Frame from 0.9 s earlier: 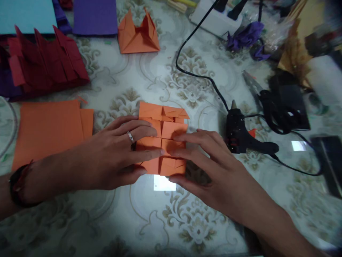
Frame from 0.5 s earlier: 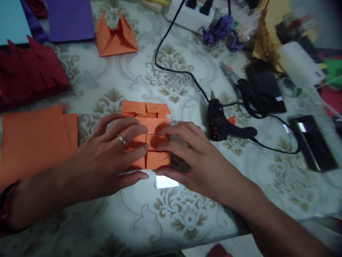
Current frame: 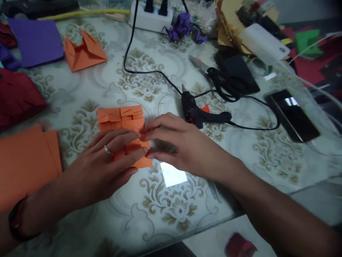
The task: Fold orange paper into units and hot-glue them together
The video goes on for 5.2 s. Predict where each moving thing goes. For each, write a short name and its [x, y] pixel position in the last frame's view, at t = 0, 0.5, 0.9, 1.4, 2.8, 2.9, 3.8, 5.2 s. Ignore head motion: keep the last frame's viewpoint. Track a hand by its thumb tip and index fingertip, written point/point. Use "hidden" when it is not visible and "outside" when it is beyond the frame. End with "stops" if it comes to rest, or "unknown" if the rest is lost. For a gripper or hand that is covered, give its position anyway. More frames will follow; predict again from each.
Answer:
folded orange paper assembly: [125, 137] [125, 137] [124, 137] [124, 143] [119, 176] [120, 176] [122, 183] [121, 184]
left hand: [132, 164]/[143, 154] [131, 164]/[143, 155] [132, 165]/[142, 154] [121, 124]/[138, 91] [121, 159]/[113, 174] [121, 159]/[115, 173] [125, 166]/[95, 176] [131, 171]/[116, 175]
right hand: [146, 156]/[143, 143] [147, 154]/[142, 143] [147, 150]/[153, 145] [144, 153]/[156, 155] [135, 154]/[144, 167] [135, 155]/[146, 168] [138, 151]/[158, 168] [131, 164]/[157, 169]

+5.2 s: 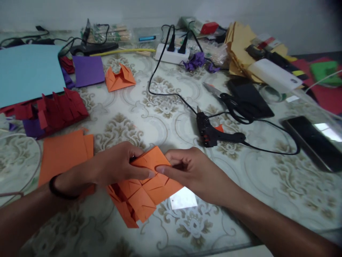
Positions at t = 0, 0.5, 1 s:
folded orange paper assembly: [144, 186] [142, 182] [143, 176]
left hand: [154, 175]/[139, 177] [154, 167]/[146, 174] [154, 157]/[140, 167]
right hand: [155, 168]/[176, 177] [152, 170]/[155, 166] [156, 159]/[169, 166]

